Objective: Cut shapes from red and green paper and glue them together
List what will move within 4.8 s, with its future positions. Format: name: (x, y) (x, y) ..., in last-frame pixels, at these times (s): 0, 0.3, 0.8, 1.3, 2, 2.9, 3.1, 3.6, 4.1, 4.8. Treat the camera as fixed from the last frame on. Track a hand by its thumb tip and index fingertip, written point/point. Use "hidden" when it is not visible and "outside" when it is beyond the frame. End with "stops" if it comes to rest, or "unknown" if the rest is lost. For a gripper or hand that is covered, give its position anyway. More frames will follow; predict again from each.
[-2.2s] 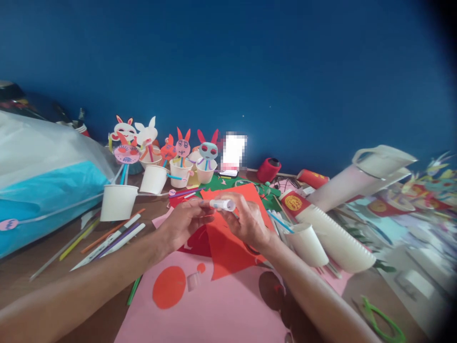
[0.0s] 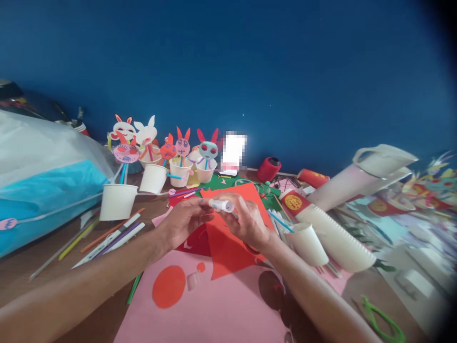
white glue stick: (221, 205) (225, 202) (222, 204) (225, 201) (225, 201) (225, 201) (223, 203) (236, 188) (237, 177) (209, 198)
right hand: (223, 211)/(218, 199) (226, 207)/(222, 196) (224, 211)/(219, 200) (226, 208)/(221, 198) (225, 207)/(222, 196) (226, 207)/(221, 195) (225, 208)/(219, 197) (239, 192)/(238, 183) (243, 184)/(247, 182) (220, 211)/(219, 211)

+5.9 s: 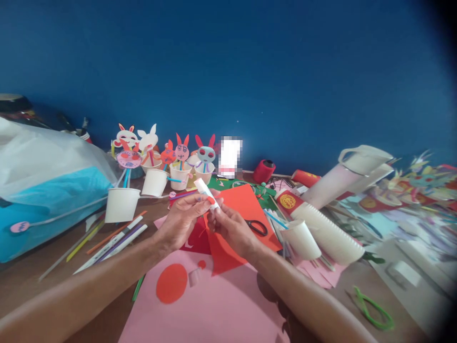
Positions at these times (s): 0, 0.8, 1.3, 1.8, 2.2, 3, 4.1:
white glue stick: (206, 193) (206, 194) (207, 196) (210, 198) (207, 196) (197, 189) (220, 207)
clear glue stick cap: (194, 277) (194, 277) (194, 277) (194, 277) (194, 277) (193, 279) (229, 204)
left hand: (211, 202)/(215, 205) (210, 201)/(214, 204) (210, 203)/(214, 206) (211, 202)/(214, 204) (210, 200)/(213, 201) (202, 195)/(203, 194) (215, 223)/(218, 225)
right hand: (219, 207)/(211, 215) (218, 207)/(210, 215) (221, 204)/(210, 215) (212, 214)/(218, 217) (219, 206)/(210, 221) (194, 291)/(188, 267) (231, 208)/(229, 200)

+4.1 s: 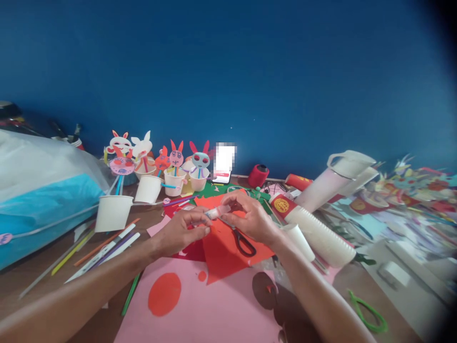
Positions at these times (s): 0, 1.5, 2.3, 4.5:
white glue stick: (214, 213) (247, 305) stops
left hand: (209, 229)/(212, 232) (202, 211)/(204, 213) (208, 225)/(209, 229) (159, 293)/(166, 289)
right hand: (225, 214)/(223, 205) (223, 232)/(219, 234) (218, 225)/(211, 227) (216, 217)/(216, 219)

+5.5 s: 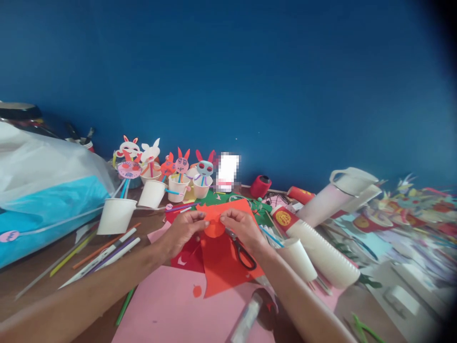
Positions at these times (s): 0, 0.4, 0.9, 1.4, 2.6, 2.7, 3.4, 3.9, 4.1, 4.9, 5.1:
left hand: (213, 221)/(210, 219) (211, 224)/(212, 223) (212, 225)/(213, 225) (212, 226)/(212, 220) (186, 287)/(198, 295) (189, 283)/(192, 288) (192, 211)/(193, 215) (199, 216)/(195, 221) (201, 221)/(203, 223) (201, 224)/(203, 227) unknown
right hand: (221, 217)/(223, 221) (222, 218)/(223, 222) (222, 219)/(223, 223) (231, 209)/(230, 213) (234, 209)/(233, 213) (232, 210)/(232, 214) (220, 220)/(222, 224) (211, 252)/(208, 255) (210, 257)/(208, 260) (210, 263)/(207, 268) (215, 255)/(212, 259)

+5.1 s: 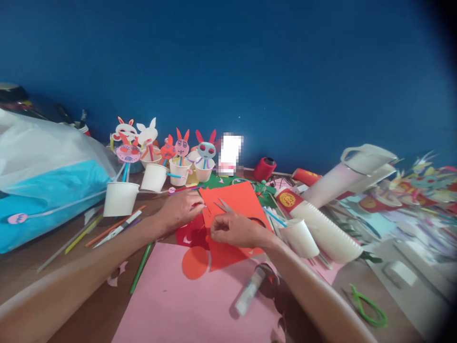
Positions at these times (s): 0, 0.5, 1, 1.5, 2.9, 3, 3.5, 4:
right hand: (218, 235)/(215, 238) (204, 272)/(200, 279) (204, 270)/(202, 269) (246, 197)/(250, 185) (257, 190)/(252, 191) (258, 189)/(253, 191) (262, 204)/(260, 207) (253, 204)/(247, 198)

